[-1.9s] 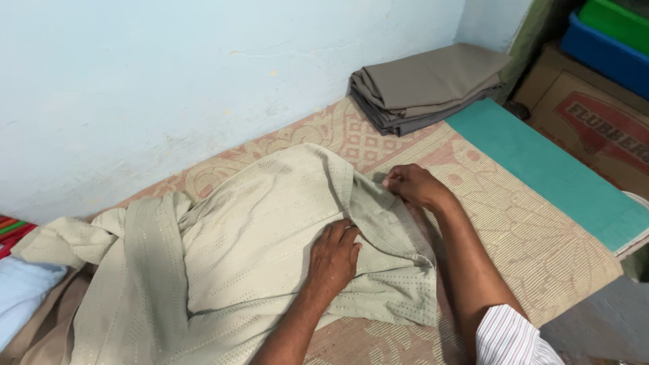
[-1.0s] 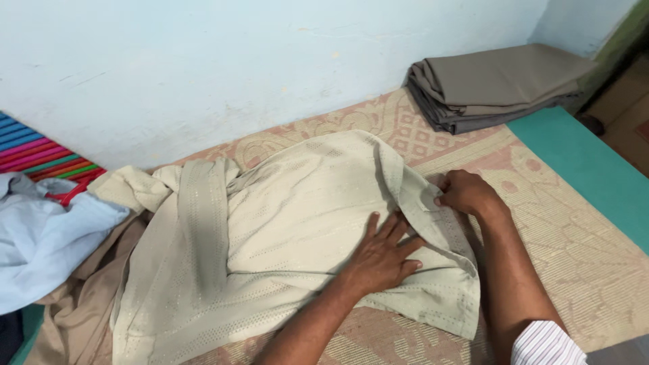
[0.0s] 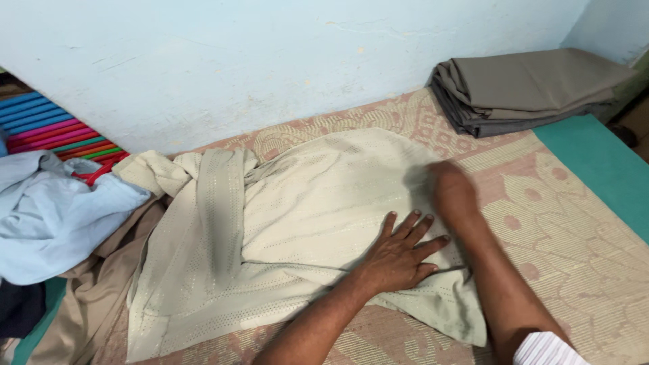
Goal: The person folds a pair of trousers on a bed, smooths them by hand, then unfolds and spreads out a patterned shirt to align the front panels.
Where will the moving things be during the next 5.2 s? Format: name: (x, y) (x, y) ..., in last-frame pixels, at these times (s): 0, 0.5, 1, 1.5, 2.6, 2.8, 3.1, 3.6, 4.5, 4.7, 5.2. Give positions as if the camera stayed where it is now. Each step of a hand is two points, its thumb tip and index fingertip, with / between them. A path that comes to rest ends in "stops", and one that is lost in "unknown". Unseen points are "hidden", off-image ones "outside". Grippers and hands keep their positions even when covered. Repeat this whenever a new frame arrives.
pale beige patterned shirt: (304, 238) (318, 223) (315, 234) (314, 227) (304, 225) (309, 224) (315, 221) (307, 227) (331, 260) (328, 264) (328, 258)
left hand: (436, 269)/(445, 240) (381, 237)/(380, 217) (208, 254)/(187, 255) (194, 259)/(184, 261) (165, 253)/(161, 255) (169, 252)/(159, 254) (163, 291)/(154, 295) (173, 358)/(156, 341) outside (209, 268)/(207, 272) (209, 220)/(214, 215)
right hand: (433, 184)/(432, 170) (400, 241)/(403, 235) (361, 310)/(364, 276) (419, 243)/(398, 237) (448, 206)/(454, 194) (442, 206)/(453, 200) (461, 223)/(476, 196) (487, 276)/(477, 256) (537, 287)/(525, 276) (425, 258)/(418, 236) (316, 279)/(314, 234)

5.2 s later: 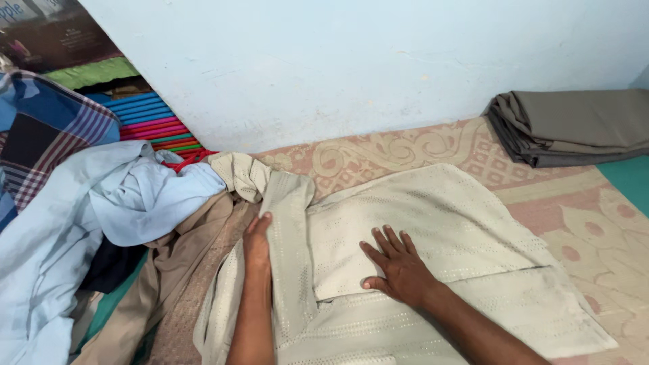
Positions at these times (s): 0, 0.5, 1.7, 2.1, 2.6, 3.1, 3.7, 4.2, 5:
pale beige patterned shirt: (375, 269) (380, 273) (378, 265) (378, 272) (368, 271) (362, 257) (366, 249) (380, 255) (386, 244)
left hand: (269, 215)/(272, 211) (346, 278)/(345, 274) (387, 255)/(375, 252) (437, 274)/(418, 273) (404, 274)/(391, 278) (402, 263)/(392, 271) (398, 258)/(394, 264) (473, 261)/(469, 237) (498, 237)/(500, 228)
right hand: (363, 286)/(364, 243) (369, 287)/(369, 244) (480, 218)/(469, 202) (456, 216)/(462, 218) (409, 252)/(410, 227) (442, 186)/(445, 175) (542, 212)/(562, 222) (533, 227)/(550, 227) (550, 239)/(565, 238)

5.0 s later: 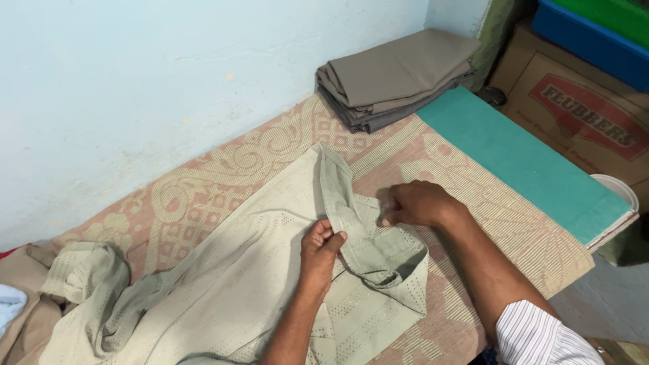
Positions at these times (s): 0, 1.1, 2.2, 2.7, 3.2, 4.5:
pale beige patterned shirt: (243, 294) (251, 297) (277, 275) (272, 291) (271, 301) (260, 302)
left hand: (344, 234)/(344, 224) (379, 260)/(387, 237) (327, 144)/(328, 138) (325, 277)/(312, 240) (219, 311)/(202, 296) (157, 291)/(140, 273)
right hand: (383, 219)/(395, 211) (407, 228)/(410, 216) (421, 215)/(423, 215) (393, 214)/(408, 208) (400, 209)/(409, 201) (295, 237)/(301, 199)

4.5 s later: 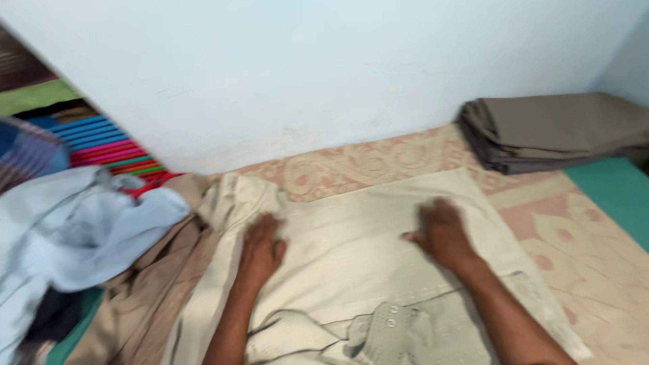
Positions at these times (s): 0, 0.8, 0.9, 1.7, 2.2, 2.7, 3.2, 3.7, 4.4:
pale beige patterned shirt: (355, 284) (362, 266) (363, 267) (357, 285) (354, 286) (355, 279) (355, 283) (354, 279) (351, 290)
left hand: (278, 239)/(271, 220) (317, 229)/(306, 213) (319, 228)/(308, 211) (282, 231)/(263, 215) (316, 245)/(300, 220) (268, 249)/(247, 234) (246, 240)/(235, 242) (253, 225)/(237, 224) outside
right hand: (404, 239)/(417, 208) (365, 275)/(360, 229) (365, 247)/(363, 211) (398, 210)/(405, 178) (392, 210)/(400, 179) (439, 218)/(449, 183) (470, 205)/(489, 205) (471, 204)/(489, 205) (527, 301)/(560, 292)

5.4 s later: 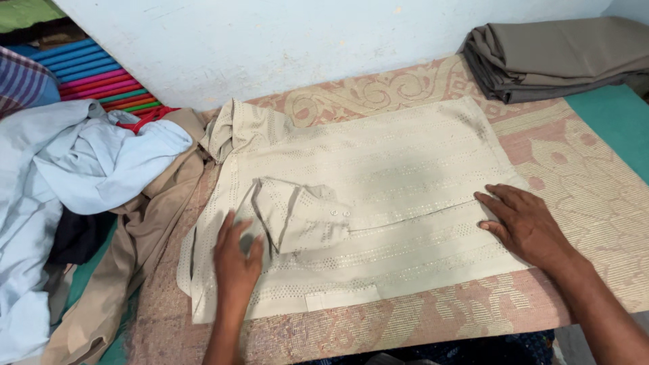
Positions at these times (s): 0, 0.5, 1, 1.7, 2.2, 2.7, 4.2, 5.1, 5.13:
left hand: (261, 241)/(251, 226) (221, 284)/(207, 284) (219, 264)/(209, 268) (216, 264)/(205, 264) (295, 202)/(301, 184) (290, 251)/(268, 223) (285, 202)/(282, 203) (280, 261)/(251, 238) (275, 262)/(246, 239)
right hand: (479, 226)/(479, 195) (502, 212)/(513, 199) (518, 215)/(530, 223) (518, 213)/(538, 210) (516, 217)/(545, 213) (521, 210)/(538, 217) (522, 212)/(543, 219) (517, 208)/(538, 218) (517, 208)/(539, 217)

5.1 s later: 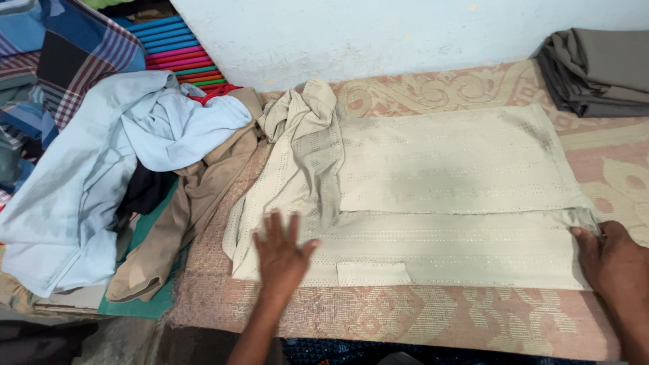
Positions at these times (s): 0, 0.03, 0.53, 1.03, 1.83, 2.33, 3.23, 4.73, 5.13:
left hand: (317, 239)/(292, 213) (312, 239)/(288, 213) (300, 242)/(279, 217) (351, 241)/(344, 210) unknown
right hand: (578, 227)/(602, 242) (577, 227)/(603, 240) (581, 226)/(608, 229) (462, 238)/(450, 223) (487, 261)/(504, 213) (415, 279)/(418, 225) (474, 285)/(481, 226) (522, 270)/(522, 216) (518, 264)/(528, 214)

